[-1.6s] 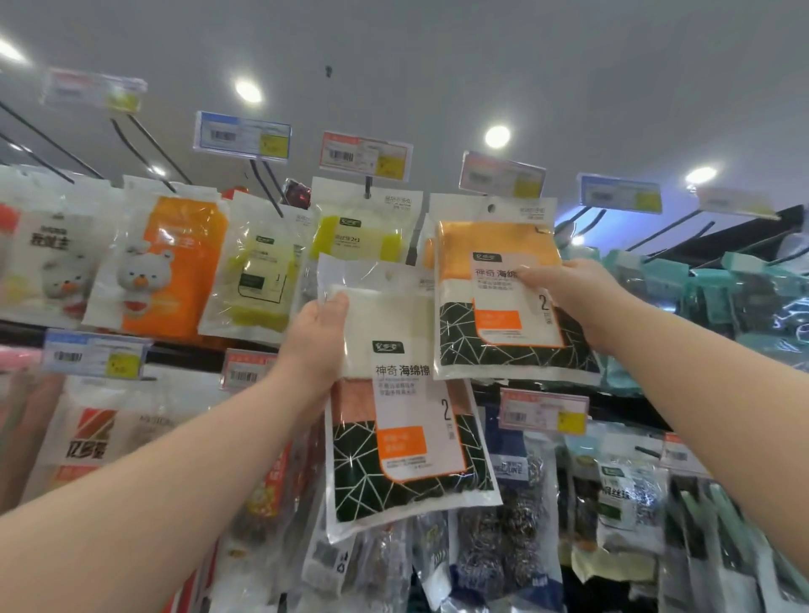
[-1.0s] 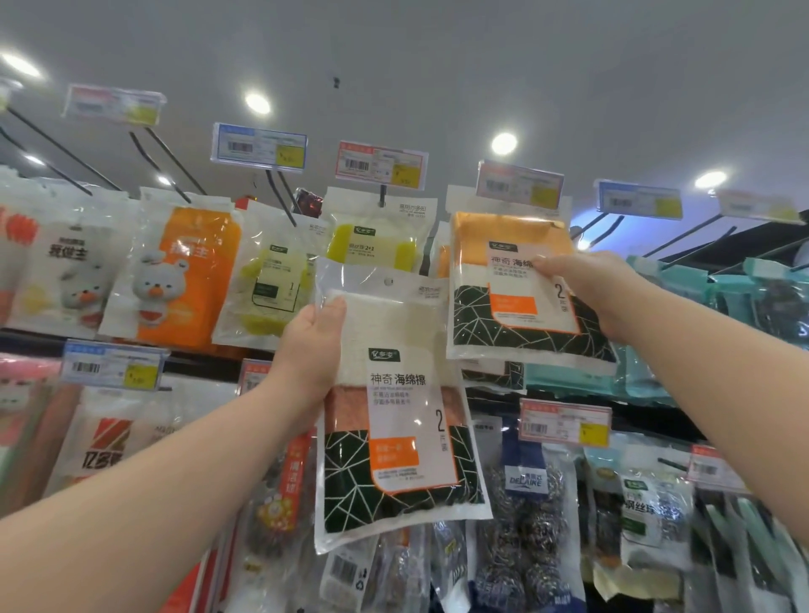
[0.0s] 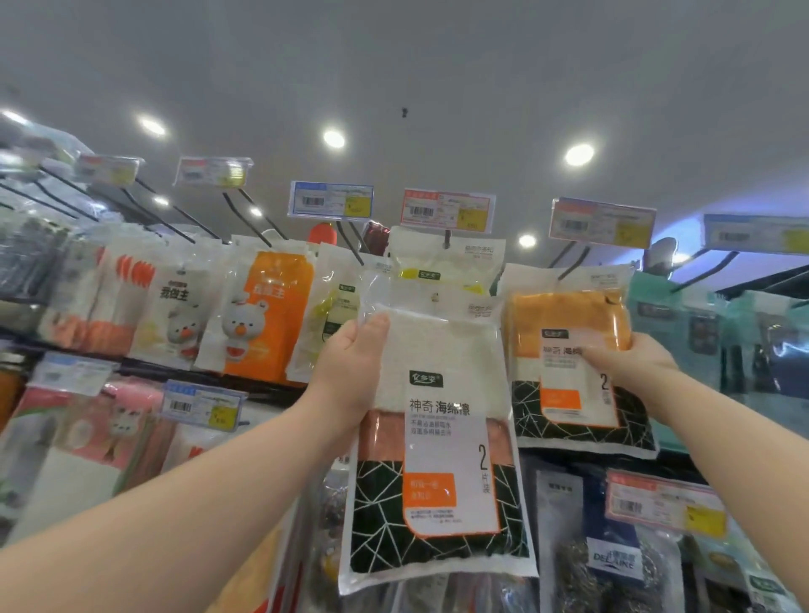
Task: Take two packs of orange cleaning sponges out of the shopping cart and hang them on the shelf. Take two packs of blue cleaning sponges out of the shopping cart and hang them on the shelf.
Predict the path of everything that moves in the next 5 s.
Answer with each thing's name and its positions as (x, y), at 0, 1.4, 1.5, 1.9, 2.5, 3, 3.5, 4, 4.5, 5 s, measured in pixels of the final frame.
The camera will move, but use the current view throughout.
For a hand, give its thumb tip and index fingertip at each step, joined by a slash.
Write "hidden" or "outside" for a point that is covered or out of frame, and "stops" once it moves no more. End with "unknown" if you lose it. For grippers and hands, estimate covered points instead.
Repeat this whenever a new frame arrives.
white and salmon sponge pack: (436, 427) (596, 351) (597, 351) (593, 346) (583, 356) (578, 353) (616, 366) hidden hidden hidden
left hand: (385, 312)/(405, 328) (557, 313)/(549, 310) (558, 314)/(550, 310) (554, 309)/(546, 309) (548, 331)/(535, 330) (556, 347)/(501, 297) (427, 427)/(403, 400) unknown
right hand: (575, 349)/(590, 357) (623, 305)/(619, 311) (624, 305)/(622, 314) (617, 301)/(618, 311) (602, 320)/(603, 327) (603, 346)/(633, 332) (483, 422)/(481, 377) outside unknown

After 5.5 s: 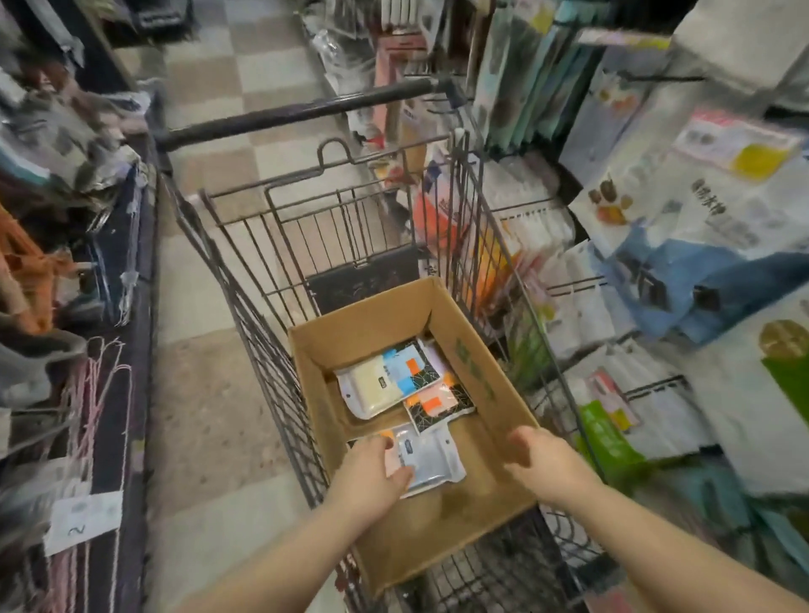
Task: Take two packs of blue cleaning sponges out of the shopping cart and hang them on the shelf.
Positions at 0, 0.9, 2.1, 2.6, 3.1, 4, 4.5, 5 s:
grey and orange sponge pack: (415, 460) (409, 461) (397, 445) (387, 452) (395, 443) (437, 409) outside hidden
cream and blue sponge pack: (388, 378) (388, 378) (385, 371) (388, 383) (407, 386) (556, 401) hidden hidden
left hand: (412, 462)/(392, 440) (400, 448)/(391, 424) (391, 432)/(376, 434) (381, 436)/(368, 439) (389, 430)/(374, 431) (434, 386)/(425, 372) outside unknown
right hand: (500, 461)/(504, 433) (451, 445)/(452, 437) (404, 360)/(400, 349) (397, 384)/(396, 349) (415, 397)/(425, 384) (552, 429)/(582, 431) unknown

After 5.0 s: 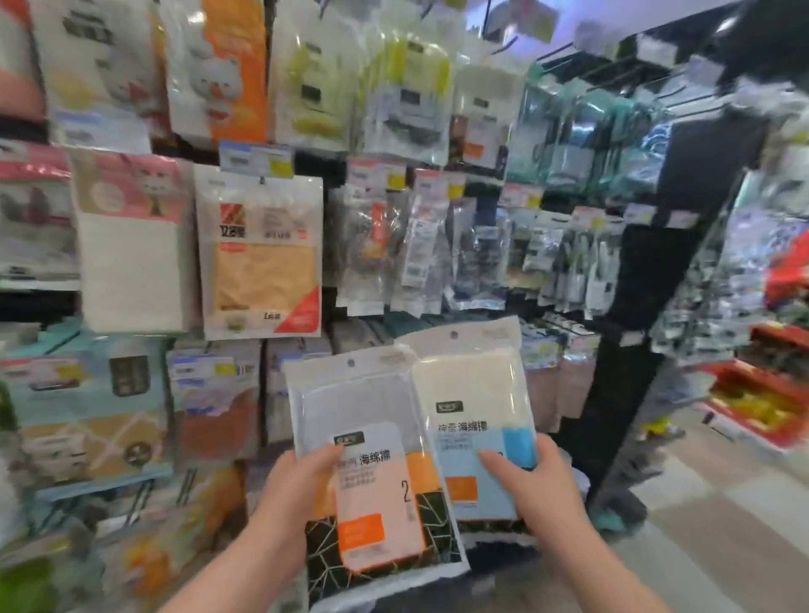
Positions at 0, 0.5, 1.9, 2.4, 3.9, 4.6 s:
grey and orange sponge pack: (372, 474) (490, 331) (481, 142) (476, 139) (523, 122) (519, 108)
cream and blue sponge pack: (478, 427) (592, 312) (538, 116) (533, 109) hidden hidden
left hand: (342, 455)/(341, 453) (465, 309)/(459, 305) (461, 115)/(451, 121) (457, 115)/(446, 120) (506, 137)/(477, 120) (505, 119)/(481, 101)
right hand: (478, 451)/(502, 446) (594, 322)/(621, 315) (541, 112)/(557, 107) (537, 108)/(547, 111) (534, 138)/(526, 138) (532, 117)/(525, 121)

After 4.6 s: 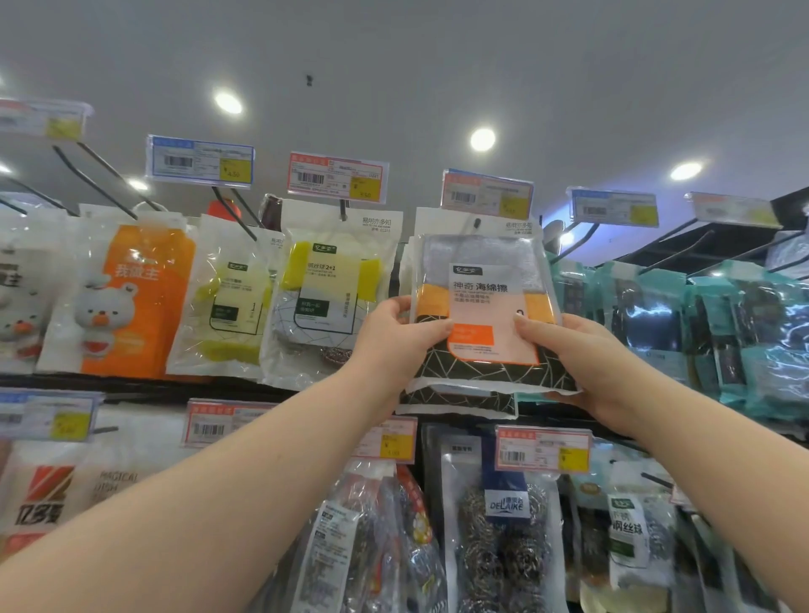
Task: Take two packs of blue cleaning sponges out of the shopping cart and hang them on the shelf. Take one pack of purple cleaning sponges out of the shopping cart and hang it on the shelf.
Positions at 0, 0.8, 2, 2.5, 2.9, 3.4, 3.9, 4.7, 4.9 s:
grey and orange sponge pack: (483, 307) (474, 316) (462, 320) stops
left hand: (457, 326)/(426, 303) (451, 338)/(429, 317) (370, 424)/(354, 391) unknown
right hand: (510, 319)/(505, 325) (495, 335)/(504, 335) (401, 401)/(402, 360) outside unknown

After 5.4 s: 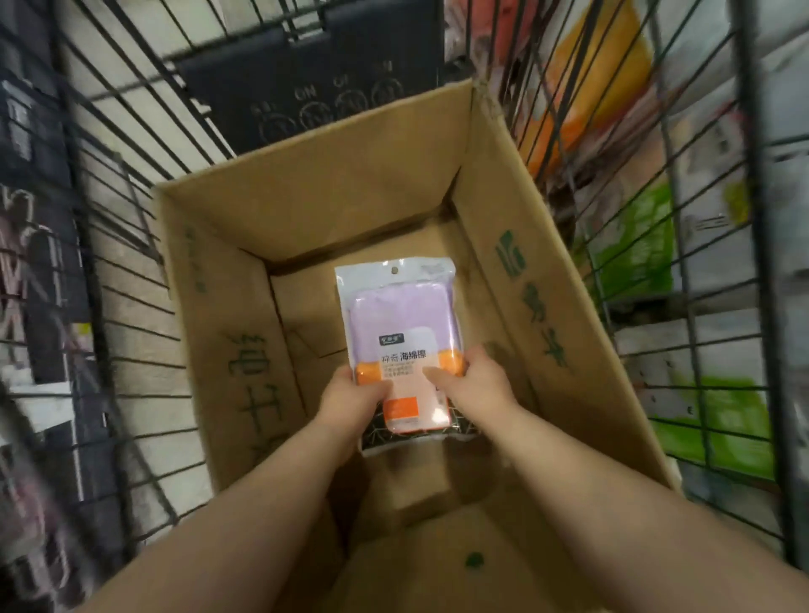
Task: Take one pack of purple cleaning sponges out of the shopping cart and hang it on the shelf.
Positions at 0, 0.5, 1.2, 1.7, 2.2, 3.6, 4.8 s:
purple and orange sponge pack: (404, 354) (447, 399) hidden hidden hidden hidden hidden
left hand: (387, 389)/(375, 374) (404, 465)/(408, 431) unknown
right hand: (423, 367)/(445, 365) (487, 423)/(525, 400) unknown

